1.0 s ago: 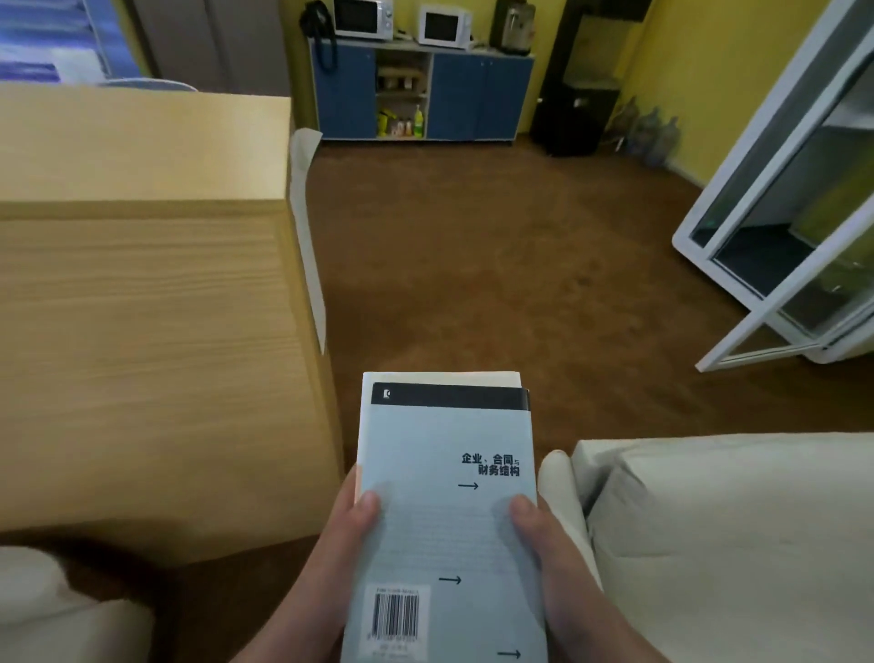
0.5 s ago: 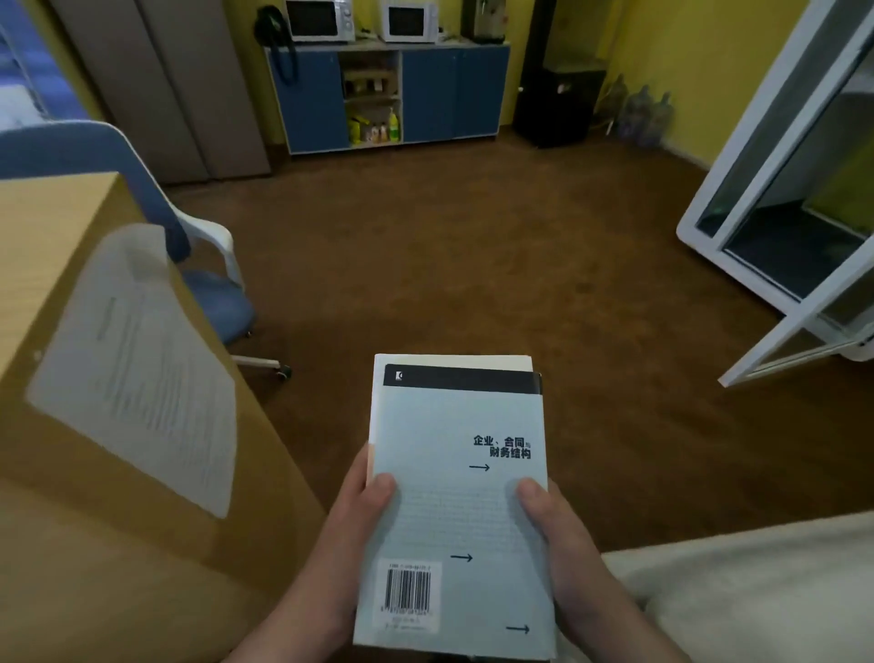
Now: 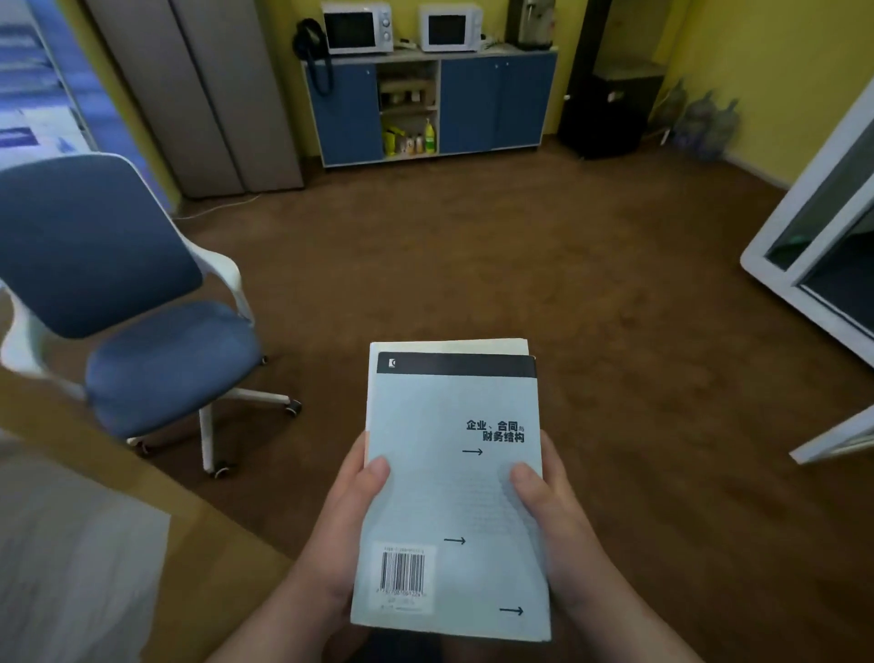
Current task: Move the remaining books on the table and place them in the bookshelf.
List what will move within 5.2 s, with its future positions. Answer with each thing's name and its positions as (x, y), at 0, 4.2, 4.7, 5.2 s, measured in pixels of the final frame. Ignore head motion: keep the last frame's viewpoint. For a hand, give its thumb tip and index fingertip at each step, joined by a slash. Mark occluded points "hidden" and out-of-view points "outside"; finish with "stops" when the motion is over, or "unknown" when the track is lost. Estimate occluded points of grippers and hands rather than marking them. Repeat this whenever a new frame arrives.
stack of paperback books: (452, 488) outside outside outside
left hand: (405, 465)/(414, 434) (7, 590)/(14, 632) outside outside
right hand: (494, 481)/(494, 432) outside outside outside

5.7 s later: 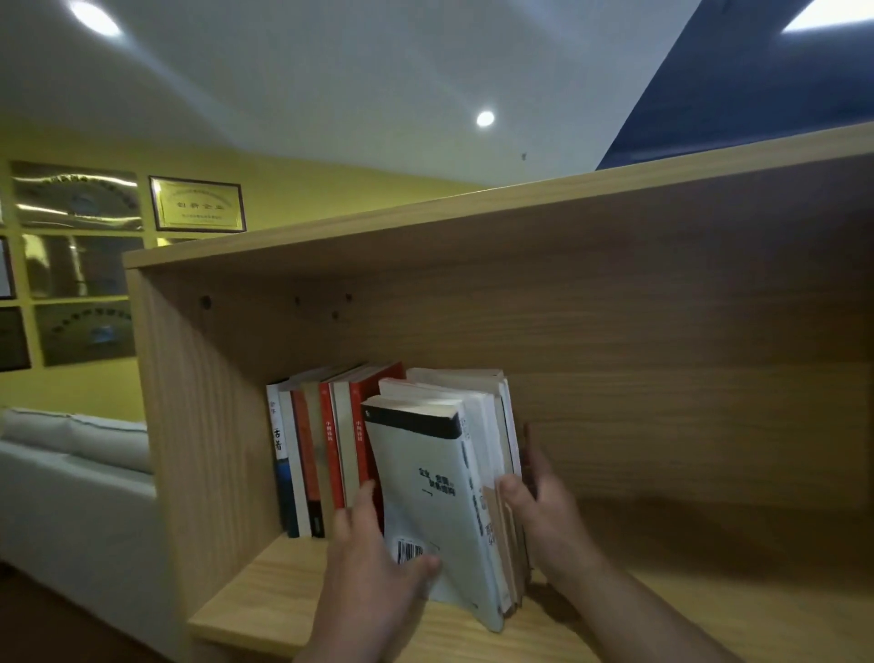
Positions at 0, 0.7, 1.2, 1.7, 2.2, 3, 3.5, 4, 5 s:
stack of paperback books: (444, 492) (448, 481) (427, 472) (403, 468) (403, 461) (403, 463) (407, 463) (406, 462) (446, 455)
peach book with white band: hidden hidden hidden hidden hidden hidden hidden (367, 441) (377, 423)
left hand: (441, 551)/(374, 467) (464, 527)/(438, 485) (436, 554)/(415, 490) (391, 483)/(323, 424) (376, 489)/(348, 430) (369, 500)/(366, 441) (380, 499)/(375, 440) (394, 506)/(372, 439) (409, 513)/(385, 441)
right hand: (487, 473)/(501, 423) (466, 496)/(491, 445) (424, 527)/(465, 445) (406, 519)/(452, 442) (404, 523)/(448, 424) (403, 525)/(436, 435) (405, 523)/(446, 430) (409, 502)/(447, 430) (489, 475)/(512, 445)

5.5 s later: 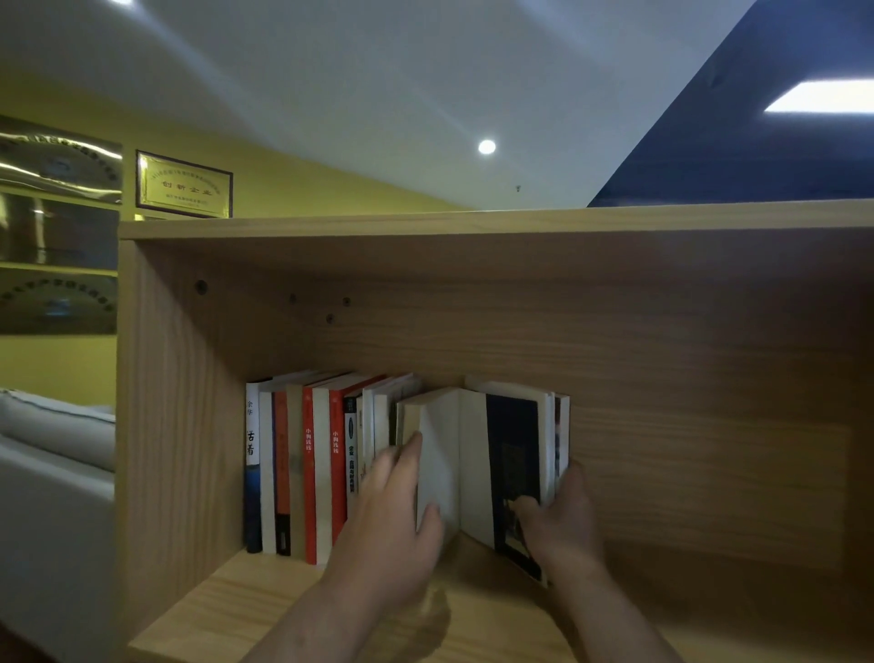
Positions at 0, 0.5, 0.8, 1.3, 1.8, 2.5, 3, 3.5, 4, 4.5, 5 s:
stack of paperback books: (464, 472) (457, 477) (451, 482) (472, 479) (481, 485) (521, 507) (480, 478) (495, 484) (495, 486) (474, 488) (440, 457)
peach book with white band: (371, 431) (397, 446) (421, 474) (444, 478) (464, 492) (522, 511) (558, 509) (600, 520) (670, 570) (545, 515) (481, 486)
left hand: (440, 485)/(420, 415) (413, 486)/(395, 433) (431, 496)/(412, 457) (409, 523)/(423, 486) (412, 483)/(413, 479) (495, 467)/(508, 471) (497, 491)/(471, 464) (497, 494)/(474, 469) (497, 493)/(465, 469) (513, 527)/(470, 473) (471, 499)/(430, 458)
right hand: (520, 501)/(544, 478) (487, 496)/(503, 466) (453, 489)/(486, 453) (435, 491)/(529, 446) (486, 517)/(527, 449) (566, 528)/(545, 464) (593, 486)/(580, 478) (684, 462)/(641, 512) (720, 548)/(717, 510) (582, 517)/(583, 489) (497, 472)/(490, 457)

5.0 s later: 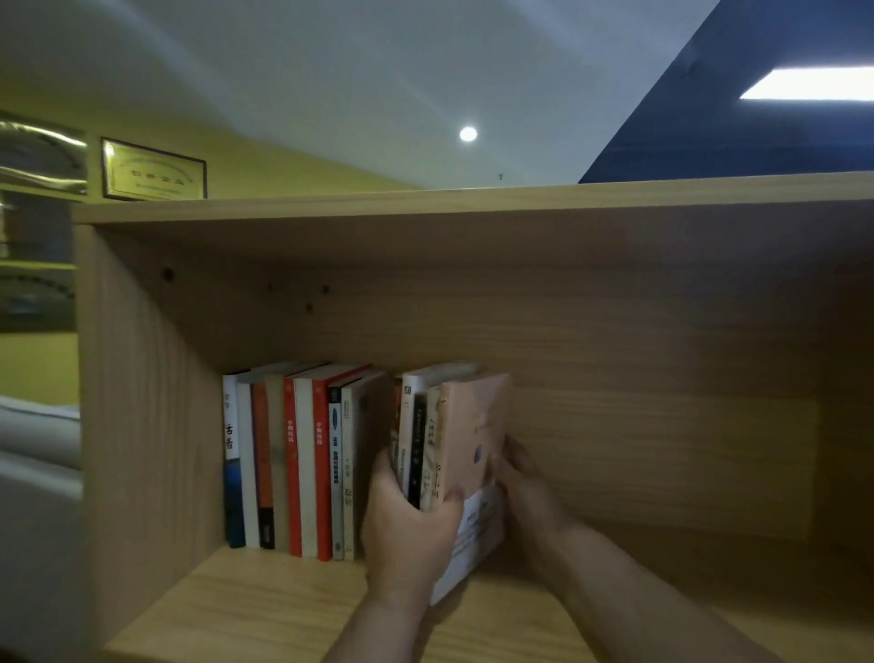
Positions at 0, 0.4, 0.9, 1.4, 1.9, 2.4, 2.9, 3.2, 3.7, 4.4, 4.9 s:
stack of paperback books: (426, 444) (386, 445) (376, 474) (372, 473) stops
peach book with white band: (468, 472) (429, 451) (420, 471) (415, 468) (415, 458) (411, 470) stops
white paperback book: (306, 465) (306, 465) (306, 465) (306, 465) (306, 465) (306, 465) (302, 469) (301, 468) (294, 475) (209, 543) (451, 521)
left hand: (458, 484)/(416, 445) (442, 476)/(378, 451) (382, 521)/(320, 429) (370, 518)/(322, 432) (361, 517)/(323, 432) (341, 490)/(326, 428) (320, 414)/(300, 380) (310, 419)/(298, 365) (309, 491)/(294, 466) (218, 575)/(192, 537) (416, 547)/(411, 513)
right hand: (484, 457)/(476, 443) (428, 492)/(429, 463) (384, 559)/(420, 440) (367, 553)/(412, 434) (362, 551)/(409, 440) (371, 545)/(420, 435) (367, 543)/(423, 439) (370, 543)/(425, 439) (367, 547)/(423, 439) (377, 522)/(424, 437) (481, 535)/(483, 508)

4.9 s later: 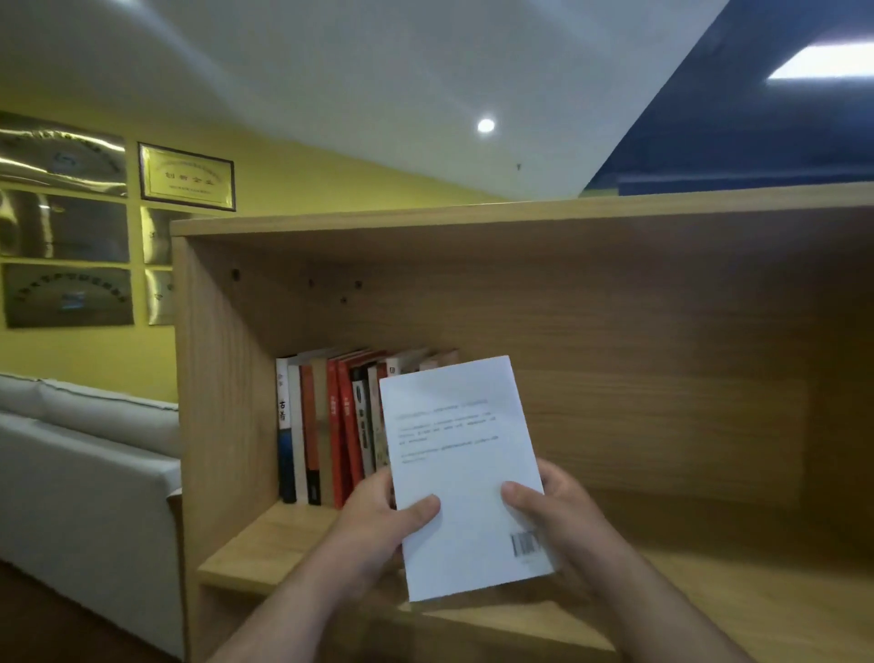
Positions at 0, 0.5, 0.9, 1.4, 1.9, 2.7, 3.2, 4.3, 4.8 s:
white paperback book: (467, 476) (497, 442) (440, 447) (437, 439) (429, 443) stops
black and orange book: (322, 431) (322, 431) (322, 431) (322, 431) (322, 431) (311, 447) (293, 457) (450, 488) (472, 448)
left hand: (439, 494)/(434, 469) (410, 520)/(380, 438) (411, 519)/(382, 441) (402, 518)/(380, 442) (353, 433)/(332, 394) (318, 376)/(305, 349) (291, 443)/(282, 433) (441, 461)/(430, 405) (445, 411)/(438, 393)
right hand: (492, 485)/(494, 467) (501, 465)/(512, 439) (423, 480)/(450, 424) (414, 485)/(446, 417) (418, 492)/(455, 415) (414, 494)/(458, 415) (423, 494)/(457, 424) (519, 431)/(514, 411) (507, 453)/(505, 467)

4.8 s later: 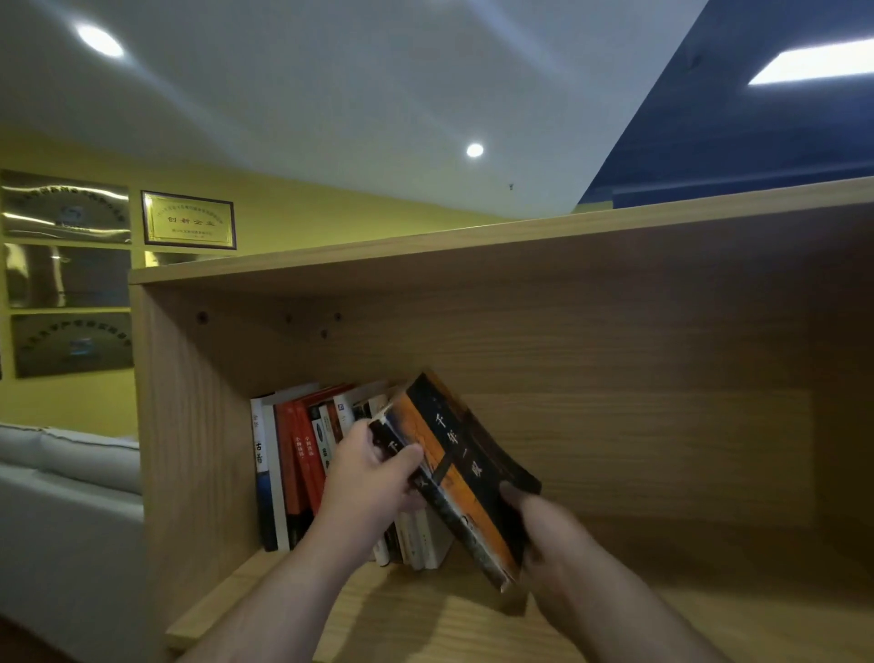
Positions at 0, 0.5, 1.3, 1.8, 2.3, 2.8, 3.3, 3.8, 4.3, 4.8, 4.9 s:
black and orange book: (457, 481) (428, 485) (435, 473) stops
purple-blue paperback book: (267, 477) (267, 477) (267, 477) (276, 474) (254, 495) (211, 541) (405, 536) (445, 479) (455, 483) (454, 468) (455, 466)
left hand: (417, 447)/(409, 428) (411, 458)/(404, 449) (290, 441)/(276, 393) (269, 431)/(267, 408) (264, 476)/(248, 469) (170, 545)/(177, 514) (370, 499)/(389, 463) (400, 470)/(398, 447) (407, 416)/(425, 434) (345, 507)/(298, 485) (350, 505)/(307, 478)
right hand: (494, 485)/(495, 499) (410, 547)/(426, 465) (421, 522)/(441, 456) (421, 521)/(445, 453) (421, 523)/(445, 455) (423, 510)/(439, 460) (478, 457)/(479, 435) (505, 521)/(520, 509) (445, 526)/(457, 457) (418, 535)/(457, 456) (422, 533)/(460, 457)

